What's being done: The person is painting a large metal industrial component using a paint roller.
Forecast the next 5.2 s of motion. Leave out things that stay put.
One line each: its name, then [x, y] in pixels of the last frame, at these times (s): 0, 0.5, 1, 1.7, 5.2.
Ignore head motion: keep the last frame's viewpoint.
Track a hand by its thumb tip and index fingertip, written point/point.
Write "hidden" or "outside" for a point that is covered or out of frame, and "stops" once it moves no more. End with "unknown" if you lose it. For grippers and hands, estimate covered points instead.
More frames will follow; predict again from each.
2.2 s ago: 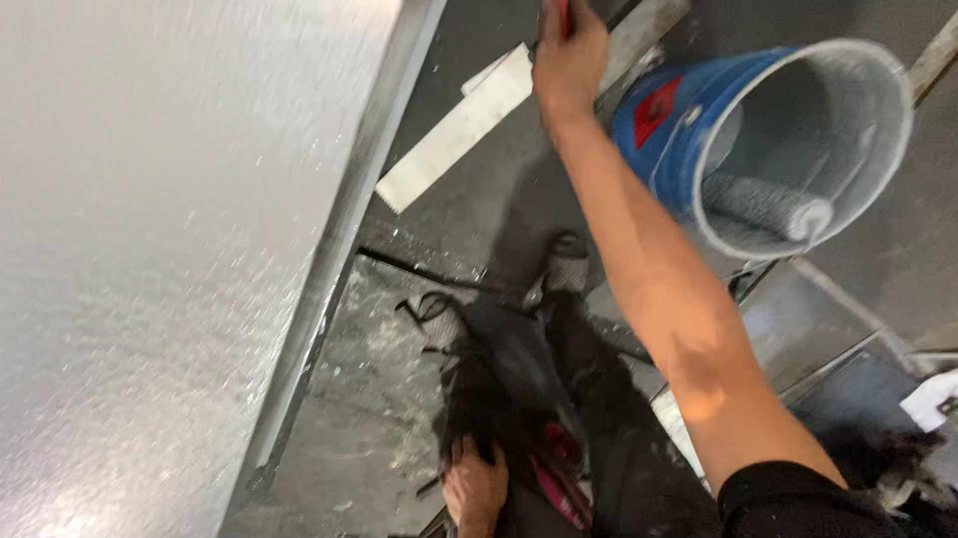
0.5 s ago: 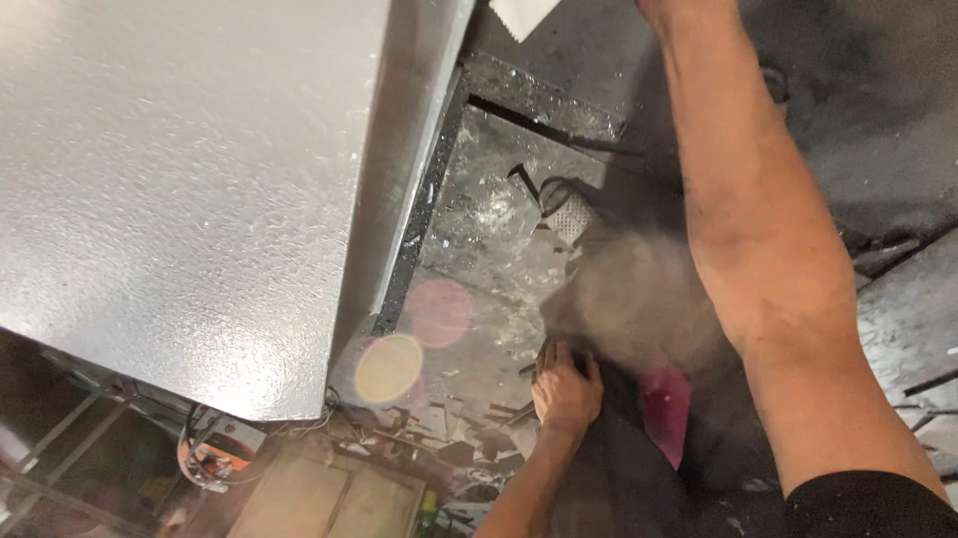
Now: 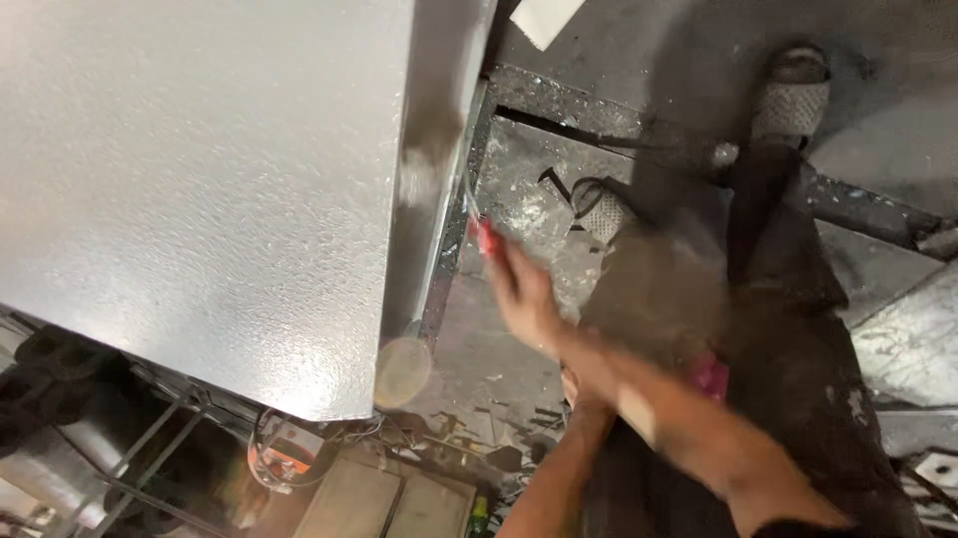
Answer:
small paint roller with red handle: [473, 209] outside outside outside hidden
left hand: [612, 362]/[586, 350] [619, 342]/[587, 329] [631, 343]/[608, 339] [645, 340]/[617, 339] unknown
right hand: [493, 260]/[485, 237] outside outside outside unknown

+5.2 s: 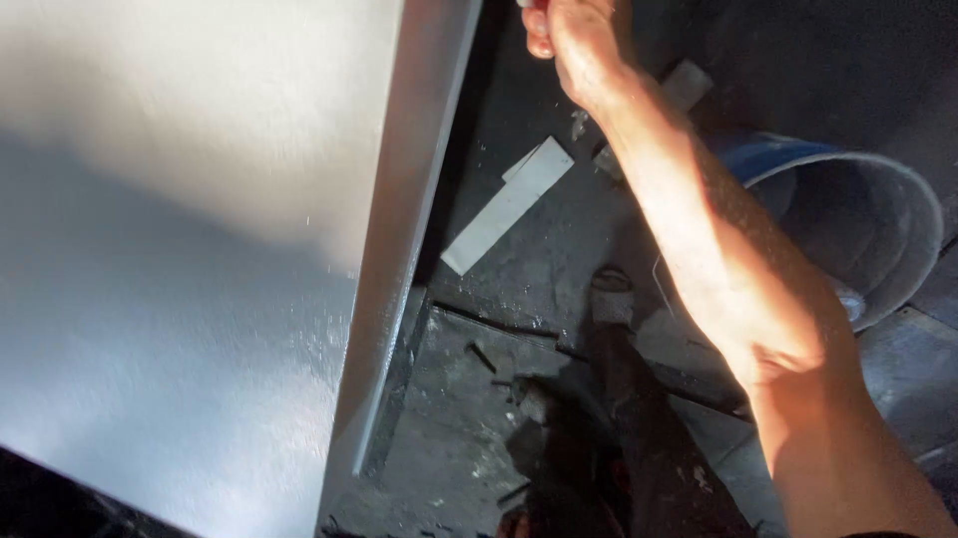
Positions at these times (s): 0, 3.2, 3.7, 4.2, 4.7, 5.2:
small paint roller with red handle: [527, 4] hidden [884, 338] [799, 336] [817, 305] [800, 343]
right hand: outside/[538, 2] [811, 220]/[813, 213] [895, 388]/[909, 379] [797, 366]/[778, 357] [792, 320]/[797, 322] [788, 350]/[772, 344]

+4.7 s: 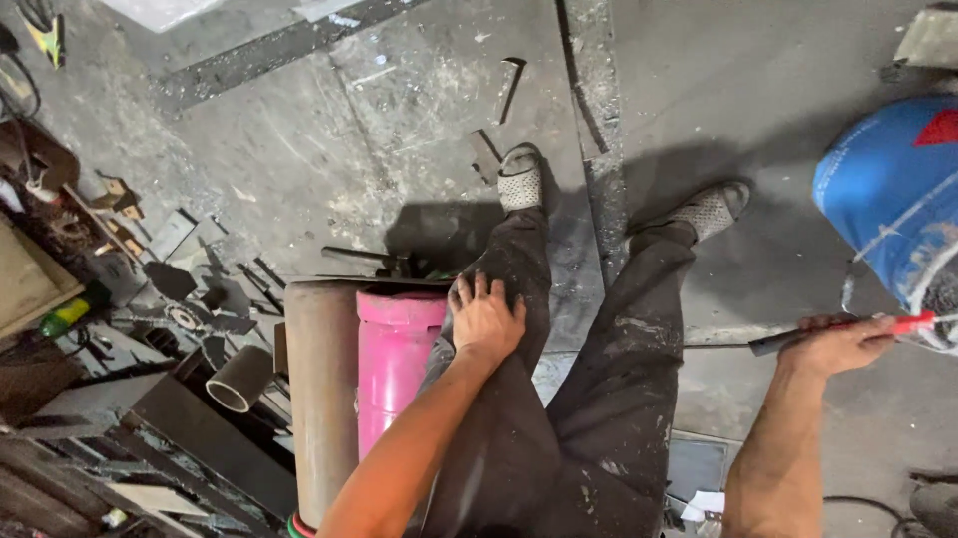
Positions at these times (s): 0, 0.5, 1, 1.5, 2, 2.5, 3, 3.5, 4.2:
small paint roller with red handle: [924, 320] [932, 338] [882, 297] [913, 337] [709, 61] [399, 61] [408, 63] [417, 64] hidden
left hand: [520, 301]/[494, 284] [518, 296]/[490, 280] [526, 291]/[493, 277] [522, 289]/[492, 273] [525, 290]/[501, 281] [536, 294]/[509, 283] [540, 301]/[514, 295] stops
right hand: [884, 315]/[866, 318] [921, 337]/[882, 321] [827, 304]/[864, 341] [880, 347]/[871, 341] [707, 118]/[710, 115] [417, 80]/[423, 57] [791, 33]/[786, 32] [420, 83]/[452, 81] [938, 11]/[941, 4]

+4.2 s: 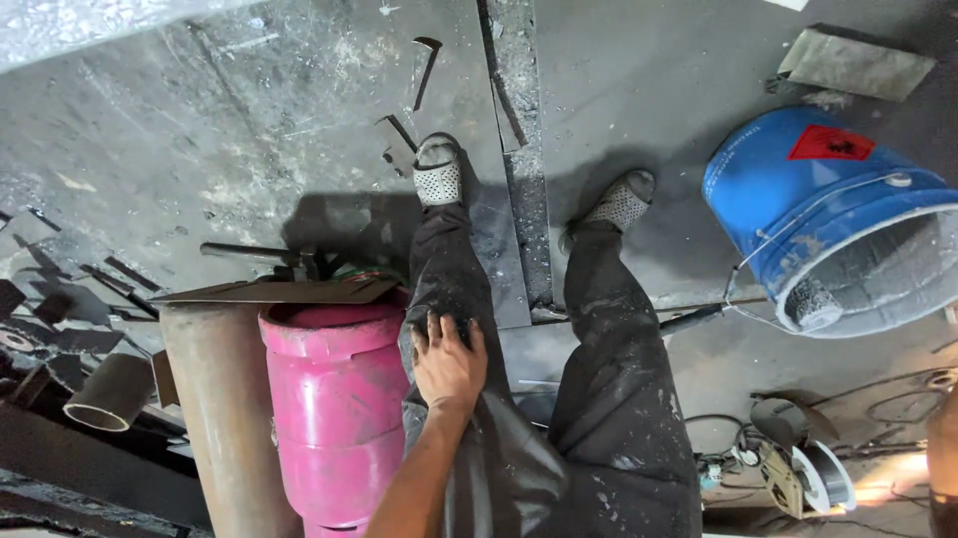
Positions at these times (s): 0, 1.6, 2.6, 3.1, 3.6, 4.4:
small paint roller with red handle: hidden [717, 54] [897, 7] outside [329, 72] [523, 57]
left hand: [474, 324]/[446, 317] [477, 307]/[446, 296] [490, 310]/[460, 302] [485, 314]/[456, 311] [457, 318]/[437, 310] [457, 310]/[441, 305]
right hand: [854, 90]/[855, 82] [715, 119]/[713, 114] [921, 75]/[928, 80] [823, 52]/[834, 60] [363, 118]/[372, 113] [539, 124]/[555, 130]

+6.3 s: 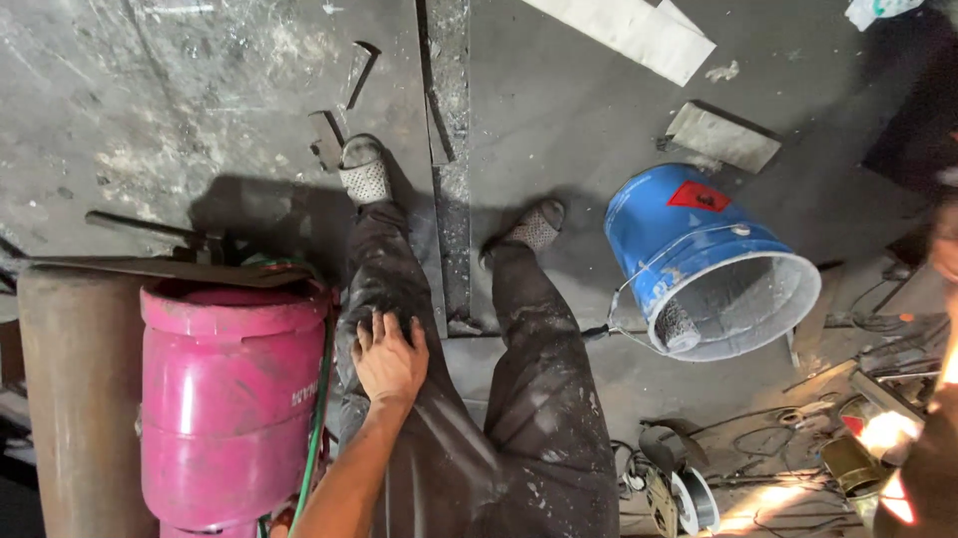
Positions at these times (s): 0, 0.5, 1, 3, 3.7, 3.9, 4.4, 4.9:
small paint roller with red handle: hidden [447, 113] [353, 81] hidden [245, 78] [346, 92] [738, 96] outside
left hand: [414, 319]/[390, 314] [394, 316]/[372, 311] [362, 306]/[344, 299] [371, 301]/[344, 299] [341, 292]/[322, 288] [341, 284]/[324, 286] [393, 293]/[366, 292] [393, 282]/[371, 285]

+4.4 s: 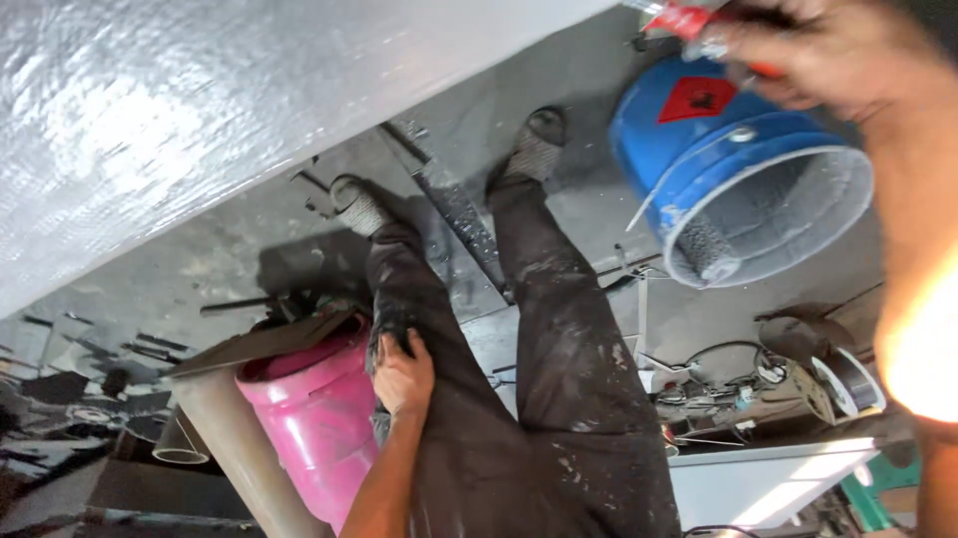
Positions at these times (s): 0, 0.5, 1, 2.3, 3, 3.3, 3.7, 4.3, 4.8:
small paint roller with red handle: [669, 18] outside [674, 148] outside outside outside [747, 365] [699, 367] [738, 308]
left hand: [412, 330]/[393, 333] [410, 320]/[395, 325] [371, 345]/[367, 338] [326, 443]/[328, 432] unknown
right hand: [720, 48]/[728, 53] outside [711, 221]/[712, 212] [921, 141]/[927, 125] [545, 66]/[541, 67] outside [744, 409]/[714, 385] [674, 392]/[692, 389] [727, 347]/[717, 334]

